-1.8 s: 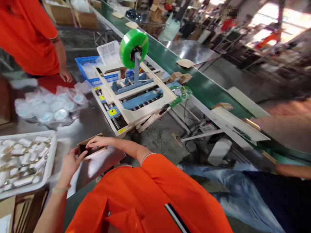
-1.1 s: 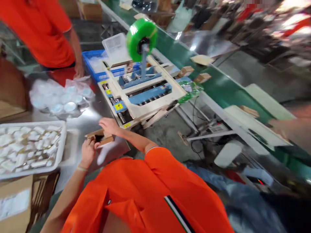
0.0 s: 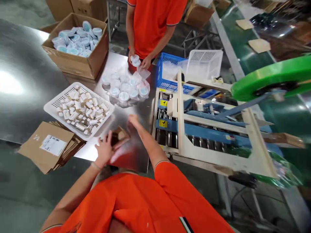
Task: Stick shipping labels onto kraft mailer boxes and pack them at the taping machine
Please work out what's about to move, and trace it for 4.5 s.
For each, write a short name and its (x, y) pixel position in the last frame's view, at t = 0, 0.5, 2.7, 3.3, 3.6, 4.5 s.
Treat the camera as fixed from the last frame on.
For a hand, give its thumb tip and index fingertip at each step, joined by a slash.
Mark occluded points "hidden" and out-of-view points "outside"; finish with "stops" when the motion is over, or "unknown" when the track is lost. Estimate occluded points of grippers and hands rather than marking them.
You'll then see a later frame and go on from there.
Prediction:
small white and brass fitting: hidden hidden (94, 122) (127, 137) (123, 138) hidden
left hand: (116, 145)/(111, 131) (117, 146)/(120, 133) unknown

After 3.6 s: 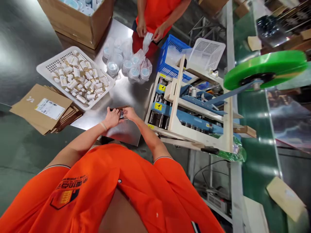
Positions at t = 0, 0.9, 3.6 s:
small kraft mailer box: (41, 108) (41, 108) (118, 123)
left hand: (124, 119)/(122, 114) (118, 117)/(114, 107) (124, 109)/(123, 108)
right hand: (126, 114)/(124, 113) (126, 116)/(123, 110) (117, 122)/(113, 123)

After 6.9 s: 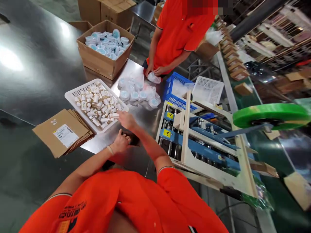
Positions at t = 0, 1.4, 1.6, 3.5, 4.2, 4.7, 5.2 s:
small kraft mailer box: (59, 133) (59, 133) (59, 133) (63, 132) (127, 148) (133, 148) (135, 148)

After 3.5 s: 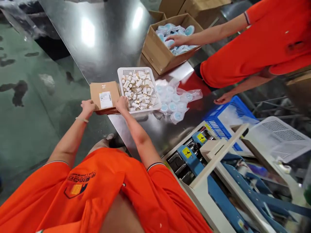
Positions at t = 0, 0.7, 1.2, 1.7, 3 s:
small kraft mailer box: (104, 96) (143, 138) (150, 142) (152, 143) (143, 128)
bagged white and blue round parts: hidden hidden (168, 110) (168, 110) (176, 107)
left hand: (103, 104)/(101, 102) (136, 131)/(136, 132) (154, 132)/(156, 128) (145, 139)/(142, 137) (136, 132)/(142, 119)
right hand: (116, 99)/(119, 98) (148, 140)/(146, 135) (148, 136)/(143, 135) (148, 136)/(145, 137) (167, 109)/(170, 108)

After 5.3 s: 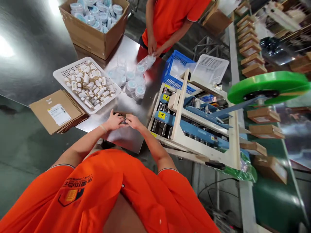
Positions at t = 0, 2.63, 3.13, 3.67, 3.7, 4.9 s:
stack of flat labeled kraft boxes: (58, 112) (46, 117) (52, 107) (59, 105) (58, 105) (66, 106)
left hand: (124, 124)/(124, 121) (32, 123)/(43, 125) (39, 121)/(60, 117) (48, 119)/(66, 115) (47, 119)/(65, 114) (67, 118)/(69, 113)
right hand: (125, 122)/(124, 122) (76, 125)/(71, 112) (66, 107)/(67, 91) (73, 103)/(78, 85) (72, 103)/(77, 85) (85, 109)/(95, 98)

